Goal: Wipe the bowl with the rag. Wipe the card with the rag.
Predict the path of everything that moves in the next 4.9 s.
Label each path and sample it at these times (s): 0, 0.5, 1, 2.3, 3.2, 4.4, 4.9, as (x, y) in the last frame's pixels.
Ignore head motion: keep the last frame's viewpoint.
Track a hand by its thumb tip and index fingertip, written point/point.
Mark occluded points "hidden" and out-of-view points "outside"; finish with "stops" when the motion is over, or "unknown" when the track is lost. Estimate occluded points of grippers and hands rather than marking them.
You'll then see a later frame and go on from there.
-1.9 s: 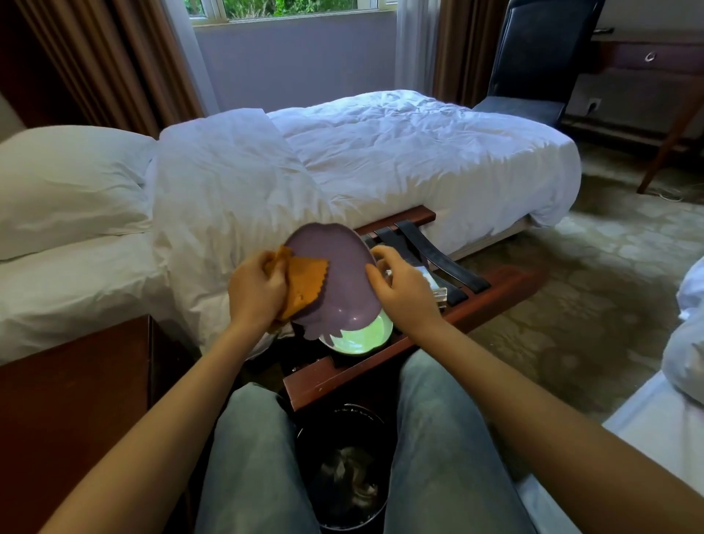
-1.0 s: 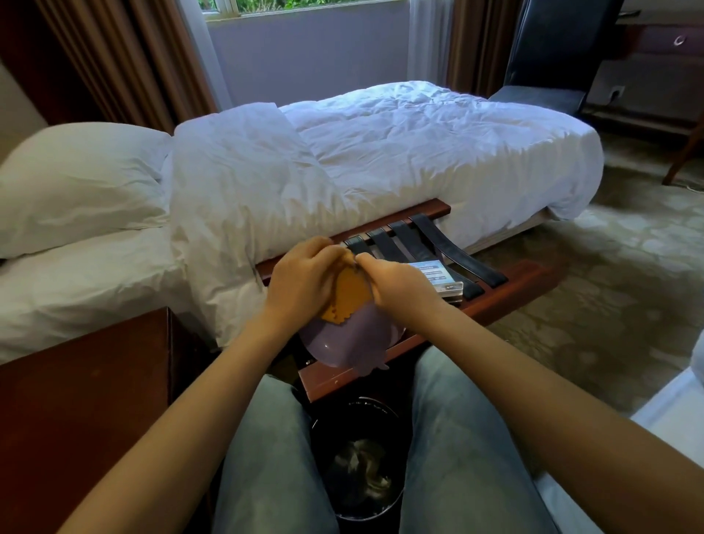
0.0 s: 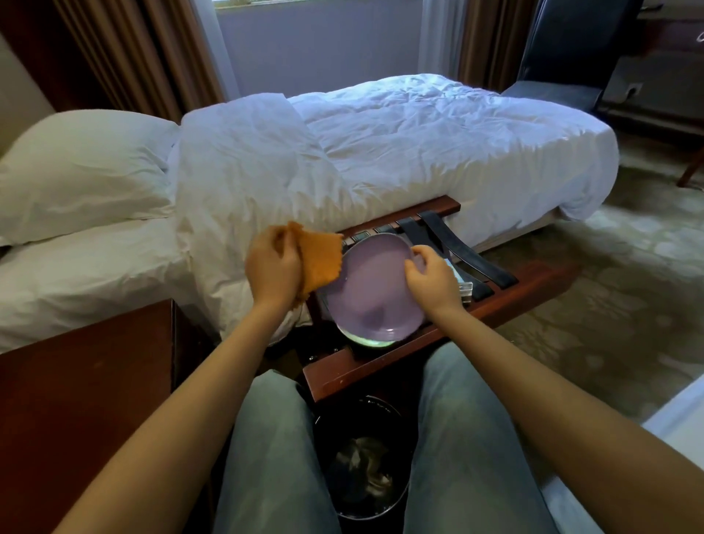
orange rag: (313, 259) (332, 337) (337, 341) (332, 314) (183, 425) (280, 440) (273, 434)
purple bowl: (374, 288) (375, 301) (376, 313) (372, 319) stops
printed card in acrylic stand: (458, 281) (458, 281) (458, 281) (363, 265) (260, 413) (254, 438) (259, 439)
left hand: (293, 228)/(295, 233) (342, 308)/(336, 316) (337, 313)/(334, 320) (342, 249)/(337, 288) (149, 376)/(147, 386) (287, 409)/(291, 395) (273, 410)/(279, 395)
right hand: (405, 259)/(405, 251) (399, 286)/(403, 289) (413, 286)/(420, 289) (395, 304)/(383, 296) (291, 398)/(300, 378) stops

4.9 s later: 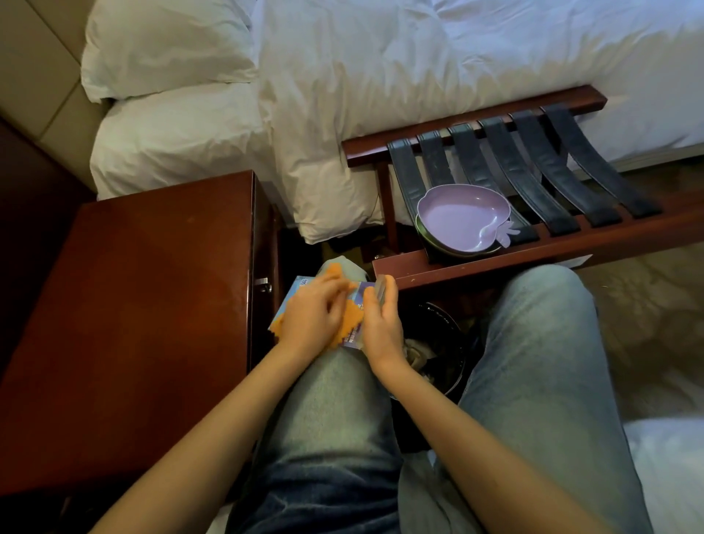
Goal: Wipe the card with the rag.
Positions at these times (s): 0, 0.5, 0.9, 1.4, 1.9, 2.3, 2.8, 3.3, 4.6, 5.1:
orange rag: (339, 312) (334, 304) (301, 309) (308, 307) (307, 305) (337, 328) (343, 339) (346, 293) (273, 320) (309, 322)
printed card in acrylic stand: (327, 312) (334, 311) (323, 310) (326, 312) (325, 312) (322, 311) (314, 307) (322, 320) (295, 273) (323, 264)
left hand: (342, 290)/(349, 278) (330, 283)/(336, 274) (293, 287)/(295, 279) (304, 281)/(308, 270) (303, 279)/(308, 271) (341, 308)/(351, 297) (356, 313)/(366, 298) (337, 262)/(342, 253) (296, 263)/(307, 263) (306, 248)/(320, 254)
right hand: (364, 284)/(372, 270) (361, 284)/(374, 266) (356, 284)/(369, 267) (356, 287)/(373, 267) (353, 287)/(371, 269) (354, 286)/(371, 270) (362, 287)/(373, 268) (370, 277)/(371, 260) (297, 307)/(281, 281) (367, 264)/(370, 260)

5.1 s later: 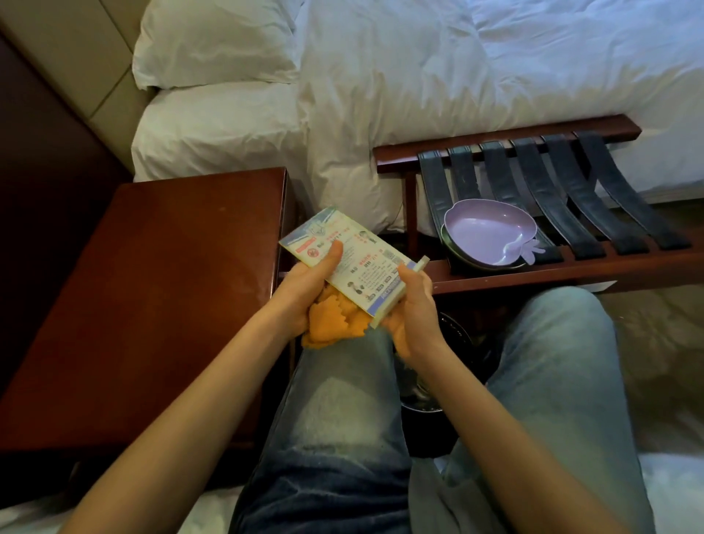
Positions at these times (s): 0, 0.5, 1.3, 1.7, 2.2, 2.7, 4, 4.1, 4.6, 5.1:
orange rag: (333, 317) (396, 255) (396, 249) (416, 261) (393, 243) (386, 235) (388, 258) (436, 270) (426, 249) (425, 230)
printed card in acrylic stand: (352, 262) (369, 283) (402, 282) (394, 276) (405, 278) (404, 276) (413, 268) (401, 262) (427, 265) (460, 259)
left hand: (339, 245)/(350, 253) (405, 263)/(403, 260) (403, 250)/(401, 245) (418, 279)/(421, 266) (398, 251)/(400, 241) (390, 236)/(394, 231) (394, 267)/(396, 251) (435, 295)/(439, 280) (428, 254)/(431, 249) (428, 213)/(429, 212)
right hand: (395, 266)/(396, 263) (411, 271)/(418, 262) (435, 264)/(440, 261) (440, 262)/(445, 258) (444, 267)/(450, 259) (448, 263)/(453, 259) (459, 260)/(461, 249) (457, 258)/(457, 249) (480, 256)/(479, 252) (512, 249)/(511, 249)

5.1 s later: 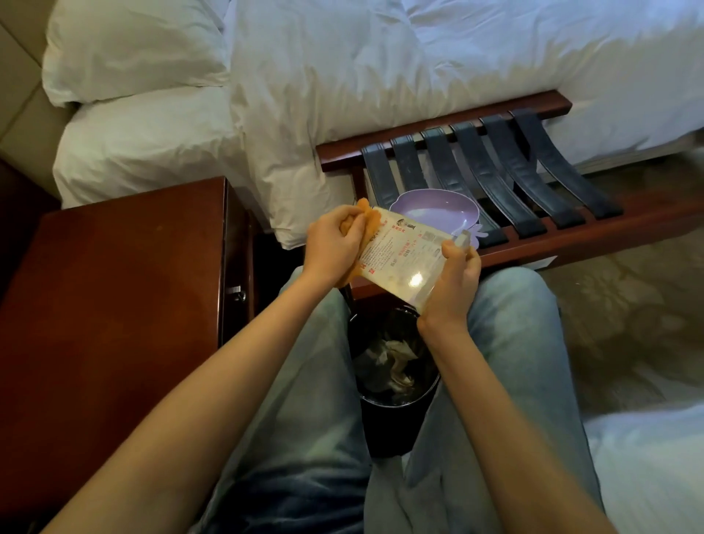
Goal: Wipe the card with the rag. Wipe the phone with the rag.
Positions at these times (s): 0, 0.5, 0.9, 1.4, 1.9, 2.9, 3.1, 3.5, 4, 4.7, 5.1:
orange rag: (364, 229) (403, 236) (403, 241) (393, 244) (412, 242) (255, 270) (148, 378) outside outside outside outside
printed card in acrylic stand: (400, 255) (454, 196) (452, 210) (451, 219) (459, 216) (456, 216) (456, 216) hidden hidden hidden hidden
left hand: (364, 212)/(367, 210) (403, 206)/(417, 203) (408, 213)/(413, 218) (403, 216)/(406, 220) (426, 208)/(425, 215) (243, 248)/(235, 229) (118, 348)/(129, 328) outside outside outside outside
right hand: (447, 240)/(448, 239) (504, 191)/(485, 196) (494, 196)/(487, 207) (493, 206)/(512, 207) (481, 230)/(511, 214) (259, 201)/(263, 213) (82, 327)/(110, 327) outside outside outside outside

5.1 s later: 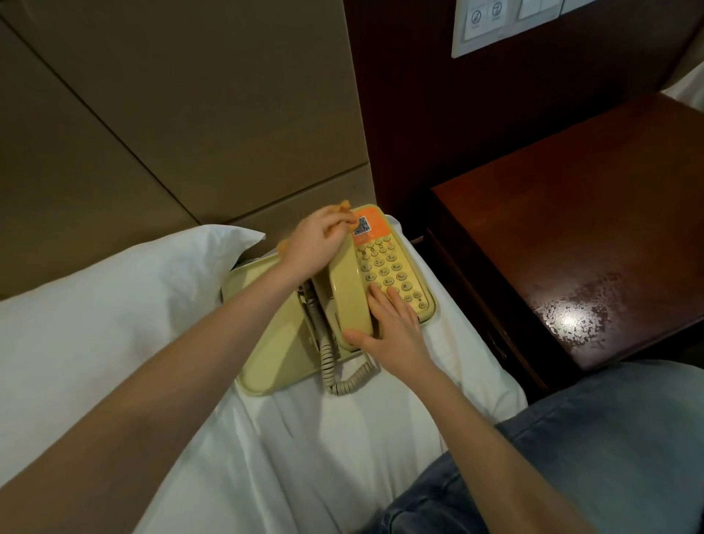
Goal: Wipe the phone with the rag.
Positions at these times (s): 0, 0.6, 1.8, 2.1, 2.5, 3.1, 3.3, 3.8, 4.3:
orange rag: (332, 219) (334, 237) (319, 257) (303, 238) (370, 222) (367, 222) (395, 277) (392, 262) (381, 234)
left hand: (344, 219)/(357, 216) (362, 256)/(370, 253) (358, 260)/(343, 243) (352, 213)/(335, 174) (405, 229)/(383, 209) (386, 231)/(375, 205) (421, 295)/(424, 259) (411, 272)/(420, 248) (389, 248)/(397, 224)
right hand: (342, 327)/(363, 278) (354, 339)/(377, 280) (379, 335)/(390, 282) (394, 325)/(422, 279) (408, 330)/(427, 289) (419, 333)/(429, 289) (421, 332)/(427, 290) (421, 332)/(428, 289) (425, 331)/(433, 289)

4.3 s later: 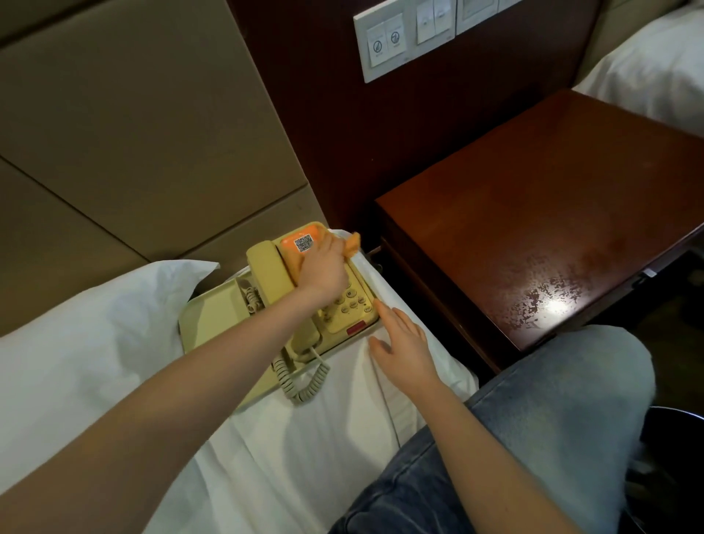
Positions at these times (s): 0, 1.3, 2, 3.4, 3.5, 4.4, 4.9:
orange rag: (324, 249) (356, 281) (327, 235) (339, 314) (346, 314) (256, 262) (212, 310)
left hand: (333, 260)/(339, 237) (363, 285)/(367, 290) (328, 244)/(342, 248) (341, 340)/(365, 340) (349, 341)/(370, 339) (258, 269)/(269, 254) (237, 301)/(234, 287)
right hand: (372, 334)/(375, 294) (379, 332)/(379, 295) (383, 332)/(379, 309) (402, 333)/(395, 310) (401, 332)/(394, 309) (317, 354)/(310, 323) (299, 345)/(301, 309)

